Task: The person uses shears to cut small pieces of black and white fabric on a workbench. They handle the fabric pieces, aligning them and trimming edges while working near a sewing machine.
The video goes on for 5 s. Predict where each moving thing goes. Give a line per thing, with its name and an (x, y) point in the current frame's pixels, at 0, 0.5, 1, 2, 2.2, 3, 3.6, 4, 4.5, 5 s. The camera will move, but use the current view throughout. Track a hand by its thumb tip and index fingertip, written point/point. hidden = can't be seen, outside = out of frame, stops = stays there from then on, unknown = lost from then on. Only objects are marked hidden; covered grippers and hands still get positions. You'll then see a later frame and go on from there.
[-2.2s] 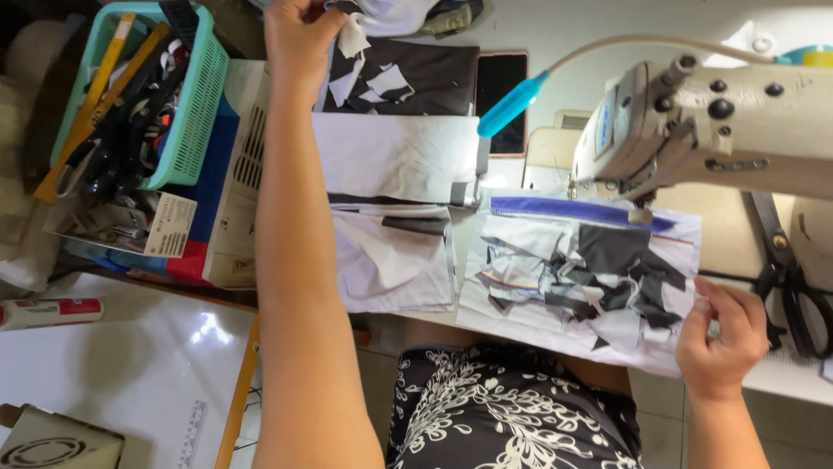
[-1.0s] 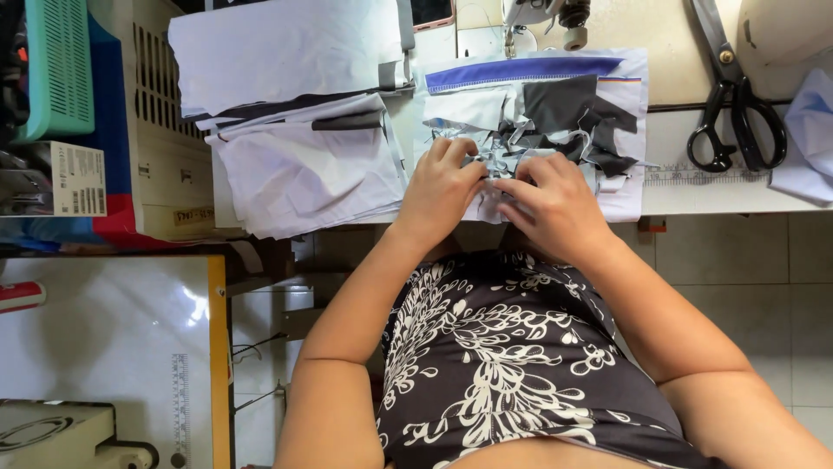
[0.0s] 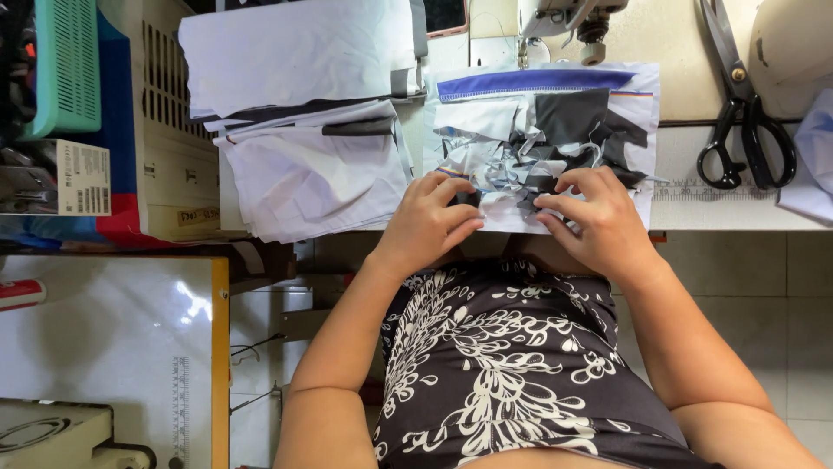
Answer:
white fabric scrap with black band: outside outside outside (523, 169) (543, 188) (565, 197) (535, 180) (520, 193) (512, 198) (512, 198)
pale blue-white fabric scrap: hidden hidden hidden hidden hidden hidden (581, 176) (605, 177) (555, 199) (553, 199)
left hand: (483, 222)/(475, 211) (400, 91)/(400, 68) outside (516, 155)/(515, 142) (532, 190)/(533, 164) (561, 186)/(562, 173) (521, 177)/(523, 171) (502, 198)/(502, 189) (497, 203)/(494, 170) (535, 214)/(540, 160)
right hand: (542, 208)/(539, 199) (588, 173)/(588, 150) (670, 141)/(668, 124) (546, 162)/(562, 98) (565, 180)/(573, 144) (590, 205)/(600, 174) (607, 177)/(613, 157) (636, 161)/(639, 141) (572, 189)/(573, 154) (535, 226)/(536, 177)

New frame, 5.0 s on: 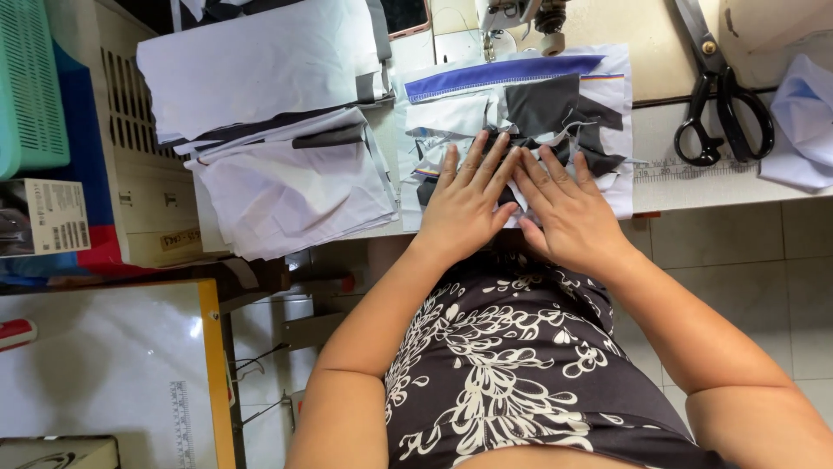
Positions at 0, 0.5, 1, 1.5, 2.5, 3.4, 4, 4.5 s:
white fabric scrap: hidden hidden outside outside (499, 135) (555, 153) (569, 175) (597, 120)
left hand: (516, 205)/(516, 151) (504, 181)/(486, 121) outside outside (491, 138)/(493, 124) (553, 136)/(555, 127) (562, 148)/(565, 140) (587, 103)/(591, 93)
right hand: (517, 217)/(513, 168) (522, 188)/(523, 134) (597, 167)/(621, 108) (603, 162)/(616, 113) (505, 128)/(512, 123) (571, 153)/(576, 125) (596, 167)/(601, 159) (612, 131)/(630, 114)

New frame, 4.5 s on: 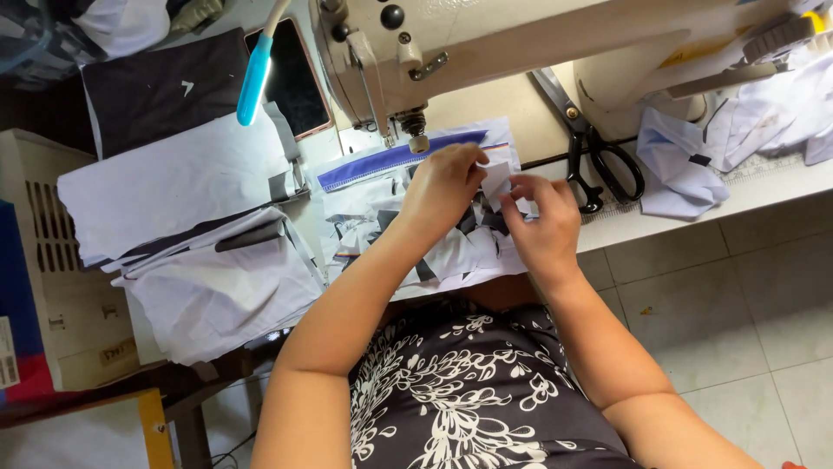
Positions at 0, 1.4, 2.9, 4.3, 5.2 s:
white fabric scrap: (496, 182) (500, 145) (491, 177) (514, 198) (500, 190)
left hand: (479, 173)/(481, 163) (473, 127)/(474, 135) (473, 176)/(475, 165) (502, 216)/(500, 198) (368, 242)/(363, 231)
right hand: (504, 194)/(513, 180) (499, 150)/(506, 147) (502, 162)/(500, 153) (539, 221)/(545, 220) (393, 219)/(386, 210)

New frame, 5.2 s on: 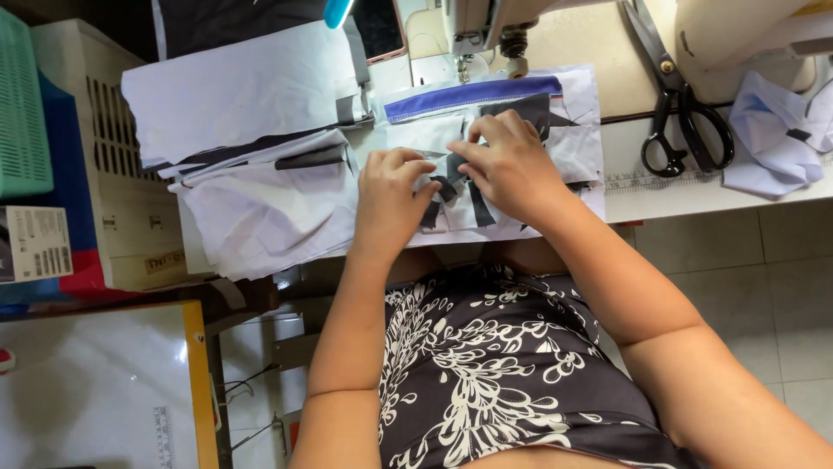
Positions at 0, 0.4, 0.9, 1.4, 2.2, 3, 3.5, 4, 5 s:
small black fabric scrap: (458, 165) (479, 164) (587, 192) (582, 194) hidden (577, 194) stops
small black fabric scrap: hidden hidden hidden hidden (494, 161) (577, 211) (565, 214) stops
left hand: (435, 185)/(433, 172) (474, 177)/(467, 149) (571, 192)/(563, 188) (556, 201)/(553, 189) (498, 173)/(496, 154) (562, 207)/(569, 170) (524, 186)/(524, 169) outside outside
right hand: (466, 163)/(461, 152) (484, 172)/(484, 162) (599, 189)/(602, 175) (592, 187)/(605, 161) (508, 166)/(506, 139) (601, 209)/(618, 176) (576, 174)/(575, 169) (614, 156)/(607, 145) (622, 161)/(613, 150)

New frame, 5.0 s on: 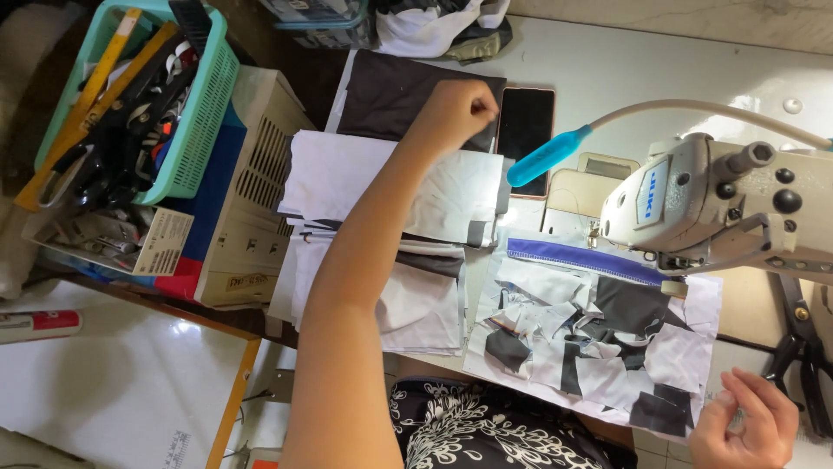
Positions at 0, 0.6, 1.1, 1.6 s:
left hand: (488, 114)/(494, 120) (530, 332)/(548, 342) (455, 118)/(440, 112) (467, 102)/(433, 66)

